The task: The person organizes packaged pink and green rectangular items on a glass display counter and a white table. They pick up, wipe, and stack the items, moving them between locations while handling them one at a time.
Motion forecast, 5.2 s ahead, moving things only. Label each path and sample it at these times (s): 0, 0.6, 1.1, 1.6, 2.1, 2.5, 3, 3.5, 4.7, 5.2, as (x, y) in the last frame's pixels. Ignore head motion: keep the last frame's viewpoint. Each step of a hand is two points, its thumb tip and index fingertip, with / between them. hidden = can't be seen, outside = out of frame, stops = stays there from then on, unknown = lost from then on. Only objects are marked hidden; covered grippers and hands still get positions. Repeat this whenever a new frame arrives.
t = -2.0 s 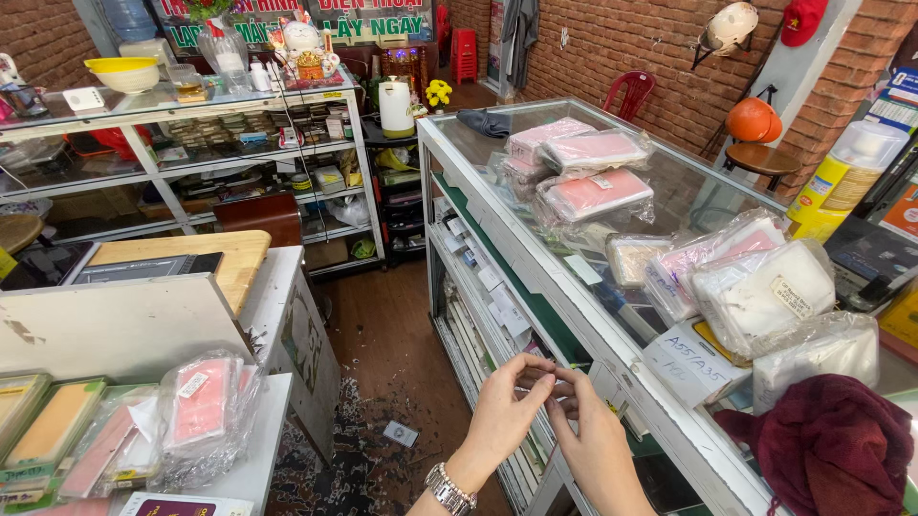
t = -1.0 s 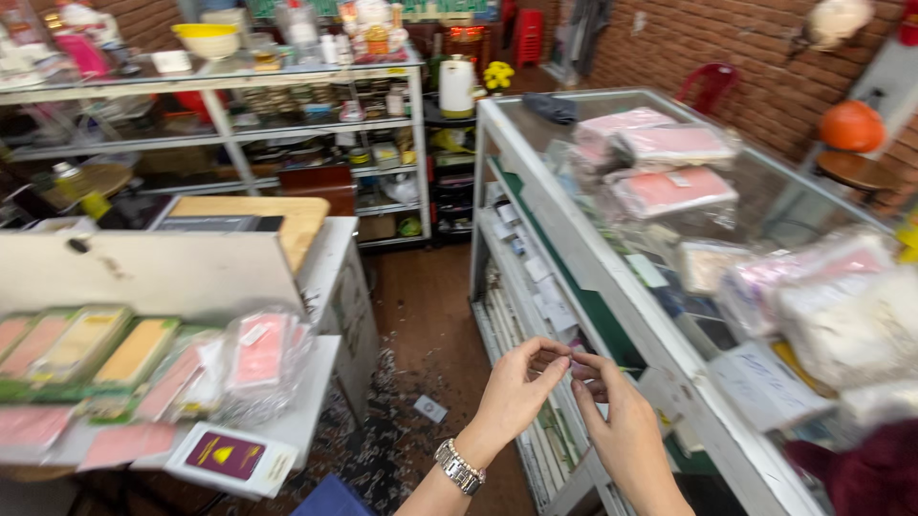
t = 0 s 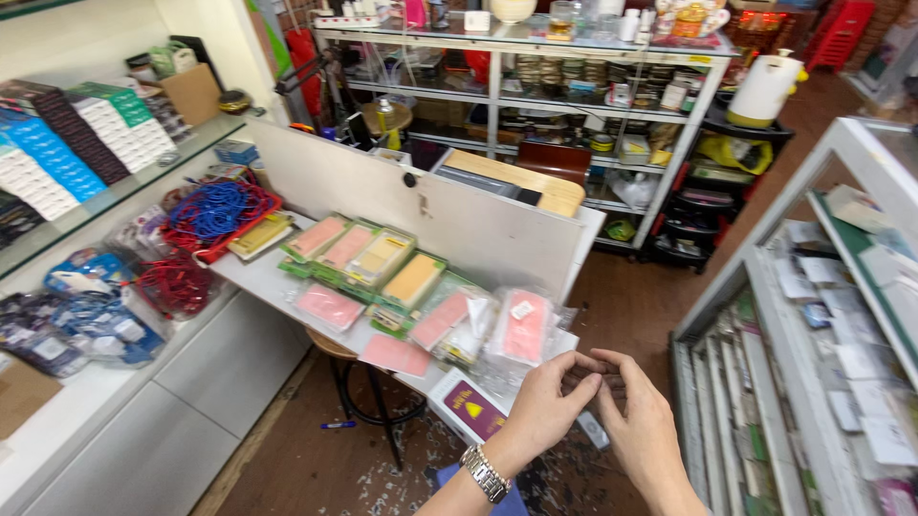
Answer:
maroon cloth: outside outside outside outside outside outside outside (697, 445) (380, 367) (361, 291)
left hand: (596, 379)/(597, 372) (505, 352)/(506, 347) (627, 371)/(630, 367) (762, 445)/(761, 445) outside outside outside (661, 384)/(678, 392) (360, 318)/(372, 311) (288, 277)/(301, 277)
right hand: (599, 384)/(600, 357) (508, 358)/(509, 333) (632, 379)/(638, 357) (765, 465)/(791, 445) outside outside outside (790, 453)/(774, 442) (391, 344)/(394, 326) (377, 251)/(384, 242)

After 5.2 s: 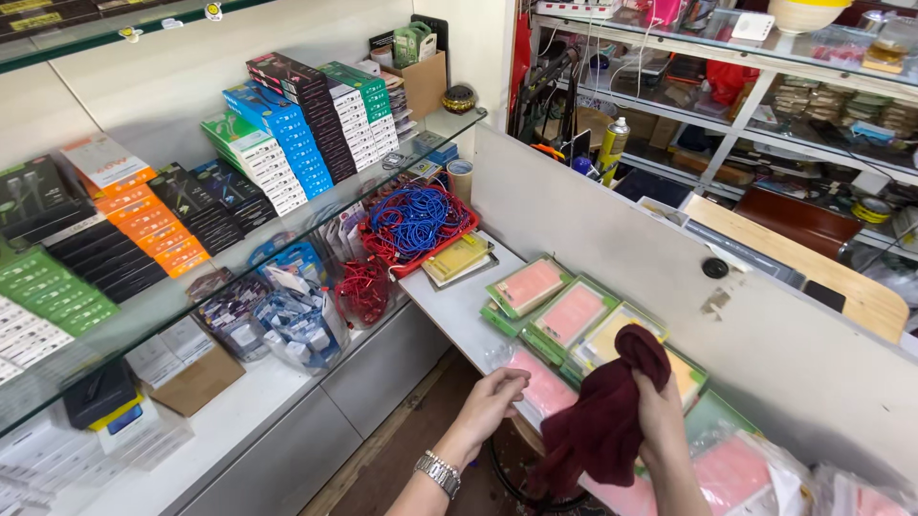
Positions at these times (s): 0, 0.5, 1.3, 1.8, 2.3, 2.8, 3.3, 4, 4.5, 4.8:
maroon cloth: (602, 419) (600, 373) (608, 361) stops
green box with pink insert: (528, 287) (528, 287) (526, 290) (524, 281) (531, 284) (523, 266) (492, 267) (490, 300) hidden hidden
pale green flat box: (498, 318) (498, 318) (498, 318) (498, 318) (498, 318) (498, 318) (503, 316) (545, 295) (504, 307) (513, 294)
left hand: (520, 381)/(529, 379) (499, 288)/(498, 287) (517, 289)/(511, 292) (518, 280)/(519, 291) (523, 276)/(523, 293) (514, 263)/(516, 280) (480, 265)/(487, 267) (479, 296)/(480, 295) (491, 278)/(493, 290) (551, 282)/(558, 283)
right hand: (638, 370)/(641, 351) (619, 332)/(653, 311) (514, 310)/(541, 308) (524, 278)/(549, 274) (531, 277)/(549, 278) (555, 269)/(557, 277) (512, 302)/(532, 313) (545, 308)/(570, 304) (498, 320)/(528, 309) (555, 319)/(571, 320)

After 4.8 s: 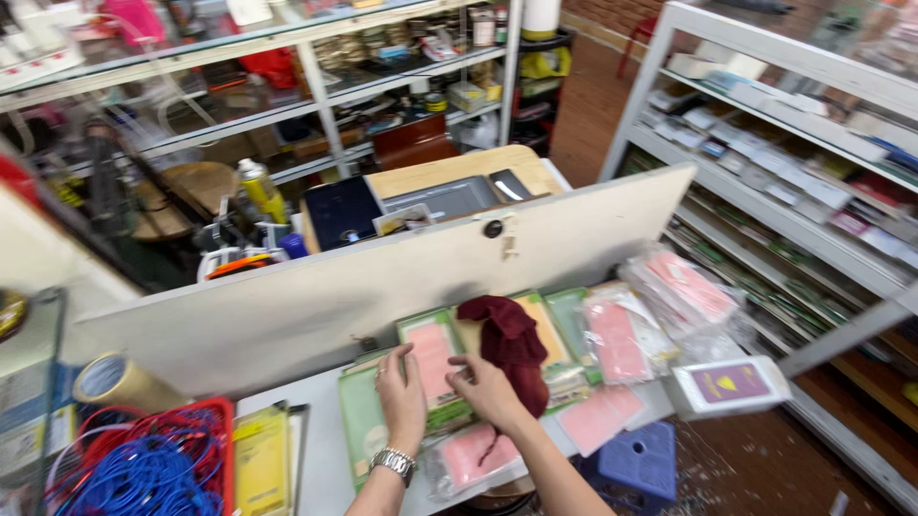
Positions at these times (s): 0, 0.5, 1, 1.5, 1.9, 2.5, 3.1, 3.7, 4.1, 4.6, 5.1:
left hand: (410, 357)/(410, 349) (584, 339)/(580, 336) (645, 317)/(642, 314) (776, 281)/(777, 282) (891, 250)/(890, 254) outside outside (916, 36)/(907, 48) outside outside outside
right hand: (450, 379)/(454, 361) (649, 358)/(654, 351) (687, 321)/(679, 313) (792, 294)/(779, 286) (913, 260)/(894, 255) outside outside outside outside outside outside

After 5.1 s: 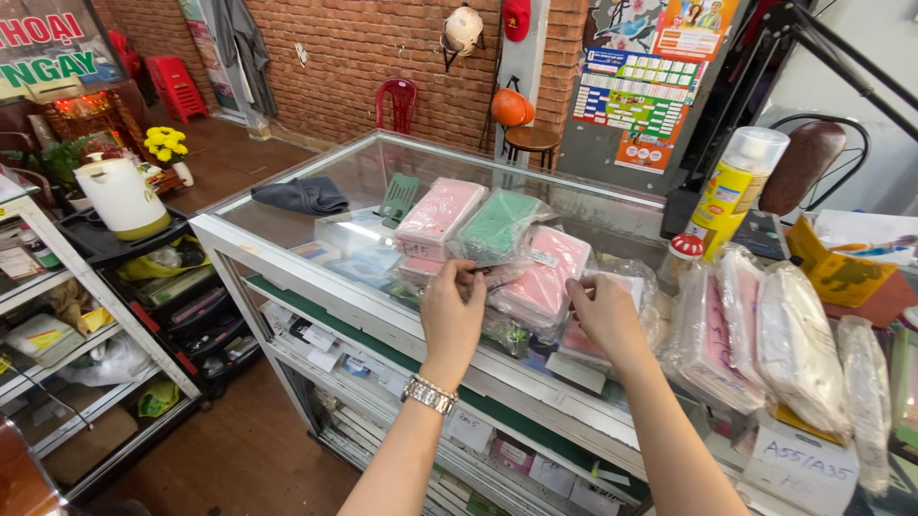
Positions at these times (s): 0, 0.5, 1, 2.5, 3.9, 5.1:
labelled pink pack in plastic: (545, 272) (549, 280) (572, 286) (584, 284) stops
pink pack in plastic: hidden hidden (491, 275) (531, 292) (554, 394) (616, 463)
left hand: (481, 278)/(472, 269) (512, 305)/(489, 289) (528, 328)/(514, 304) (513, 333)/(504, 300) (508, 334)/(502, 321) (553, 398)/(548, 384)
right hand: (569, 287)/(577, 292) (565, 289)/(567, 290) (583, 318)/(589, 292) (569, 295)/(561, 283) (565, 361)/(546, 345) (623, 404)/(599, 379)

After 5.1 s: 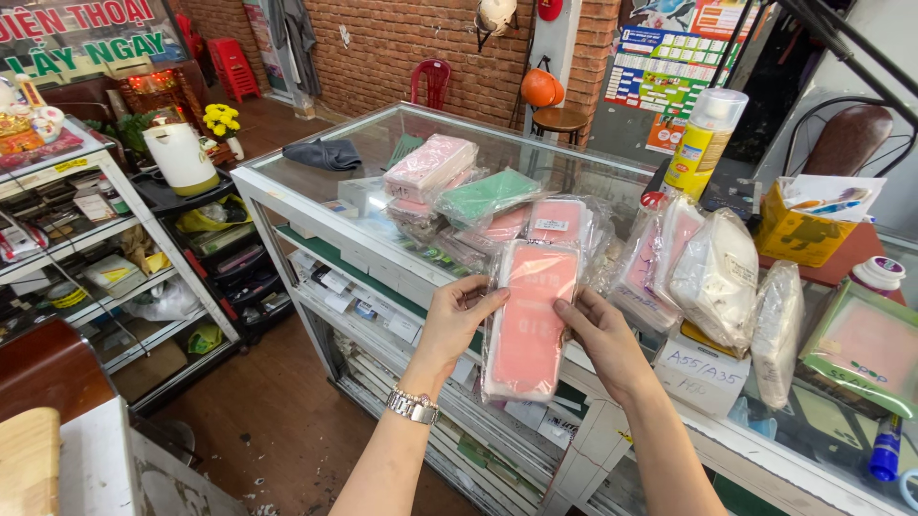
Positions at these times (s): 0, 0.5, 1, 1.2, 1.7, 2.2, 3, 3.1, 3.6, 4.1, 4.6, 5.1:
pink pack in plastic: (529, 320) (555, 216) (545, 209) stops
green pack in plastic: (491, 195) (491, 195) (501, 191) (503, 188) (494, 205) (591, 192) (617, 218) stops
pink pack in plastic: (502, 226) (502, 226) (502, 226) (502, 226) (502, 226) (502, 226) (494, 201) (494, 199) (501, 179) stops
thick pink pack marked A15: (430, 166) (430, 166) (430, 166) (430, 166) (430, 166) (430, 166) (430, 166) (430, 166) (430, 166) (430, 166) (430, 166) (451, 154)
pink pack in plastic: (416, 209) (416, 209) (416, 209) (416, 209) (416, 209) (416, 209) (416, 209) (416, 209) (416, 209) (416, 209) (416, 209) (442, 190)
left hand: (505, 295)/(506, 289) (487, 239)/(485, 233) (477, 209)/(476, 216) (492, 229)/(487, 228) (429, 214)/(439, 219) (453, 220)/(457, 221) (458, 226)/(460, 216) (462, 231)/(470, 218) (388, 209)/(390, 206) (410, 198)/(418, 198) (392, 170)/(403, 174) (422, 159)/(434, 177)
right hand: (560, 303)/(550, 289) (578, 214)/(617, 179) (508, 202)/(505, 220) (509, 214)/(505, 218) (503, 225)/(522, 215) (591, 206)/(627, 185) (504, 260)/(513, 245) (512, 254)/(517, 247) (484, 210)/(486, 198) (470, 195)/(469, 198) (480, 166)/(491, 164) (489, 171)/(492, 187)

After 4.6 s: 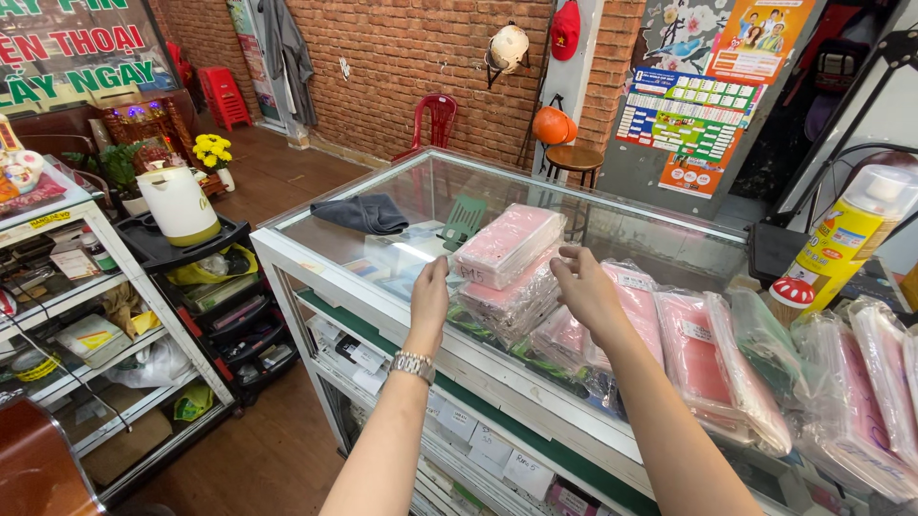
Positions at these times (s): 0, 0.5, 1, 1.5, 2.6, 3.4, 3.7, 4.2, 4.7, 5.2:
thick pink pack marked A15: (509, 245) (528, 255) (550, 271) (618, 296) (627, 311) outside outside hidden hidden hidden
pink pack in plastic: (511, 292) (521, 304) (503, 287) (512, 277) (537, 270) (537, 270) (537, 270) hidden hidden hidden
labelled pink pack in plastic: (564, 337) (564, 337) (564, 337) (564, 337) (548, 378) outside outside outside hidden hidden
left hand: (440, 260)/(448, 258) (485, 255)/(494, 271) (491, 290)/(492, 281) (495, 317)/(487, 278) (527, 369)/(491, 347) outside outside outside unknown
right hand: (555, 262)/(560, 254) (561, 264)/(557, 277) (592, 266)/(599, 256) (592, 309)/(599, 276) (583, 353)/(587, 329) outside outside outside outside outside

